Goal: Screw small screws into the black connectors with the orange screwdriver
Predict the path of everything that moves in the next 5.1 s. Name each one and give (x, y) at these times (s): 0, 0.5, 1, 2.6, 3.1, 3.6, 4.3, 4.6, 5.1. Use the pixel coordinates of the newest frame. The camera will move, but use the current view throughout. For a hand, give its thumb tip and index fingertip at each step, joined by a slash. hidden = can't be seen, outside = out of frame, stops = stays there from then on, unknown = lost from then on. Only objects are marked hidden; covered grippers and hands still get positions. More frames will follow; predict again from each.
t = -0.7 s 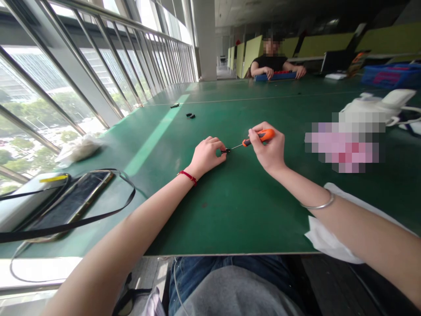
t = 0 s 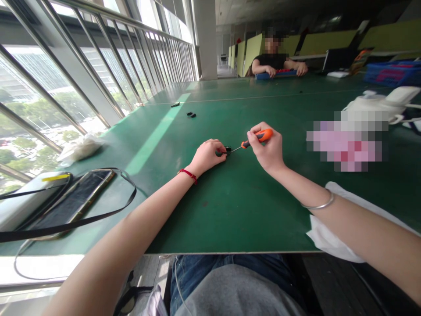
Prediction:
orange and black screwdriver: (257, 138) (255, 134) (258, 144) hidden hidden (242, 184) (260, 146) stops
right hand: (248, 133)/(253, 140) (245, 137)/(253, 130) (243, 137)/(249, 137) unknown

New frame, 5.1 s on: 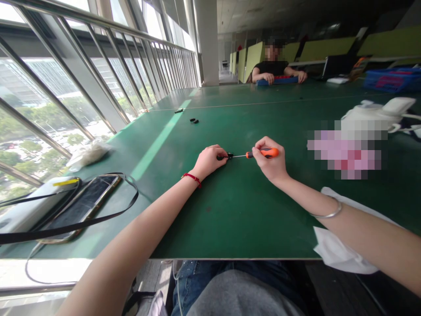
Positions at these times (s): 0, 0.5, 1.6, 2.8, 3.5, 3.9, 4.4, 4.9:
orange and black screwdriver: (261, 154) (260, 154) (273, 155) (270, 154) (271, 153) (269, 153) (268, 153) (262, 147)
small black connector: (230, 155) (230, 156) (235, 166) (235, 163) stops
left hand: (226, 159)/(228, 159) (226, 158)/(227, 159) (232, 169)/(233, 169) (231, 166)/(232, 167) unknown
right hand: (252, 149)/(257, 155) (251, 150)/(257, 155) (264, 148)/(268, 158) (260, 148)/(266, 158) (262, 146)/(267, 155) (259, 148)/(265, 155) (253, 149)/(258, 149) (253, 154)/(258, 136)

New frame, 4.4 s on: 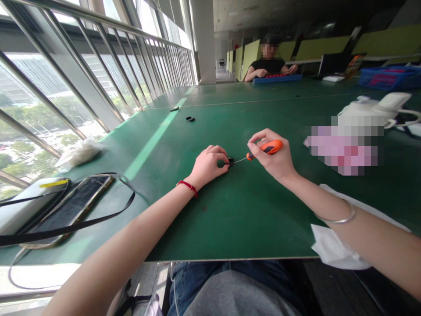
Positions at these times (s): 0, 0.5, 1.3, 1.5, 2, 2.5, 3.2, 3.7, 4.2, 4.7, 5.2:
orange and black screwdriver: (264, 150) (258, 144) (259, 147) (262, 155) (257, 148) (260, 154) (257, 147) (262, 157) stops
right hand: (249, 147)/(254, 146) (249, 151)/(254, 132) (248, 153)/(251, 138) (247, 150)/(249, 152) (248, 154)/(249, 142) (245, 154)/(249, 143) (246, 153)/(250, 140) (249, 151)/(253, 161) stops

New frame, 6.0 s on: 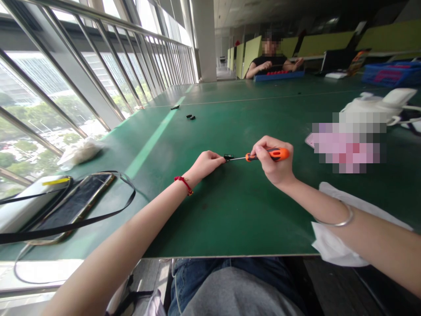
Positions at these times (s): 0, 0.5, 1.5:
orange and black screwdriver: (266, 154) (265, 156) (254, 155)
right hand: (254, 147)/(256, 159) (253, 148)/(255, 160) (242, 157)/(245, 150)

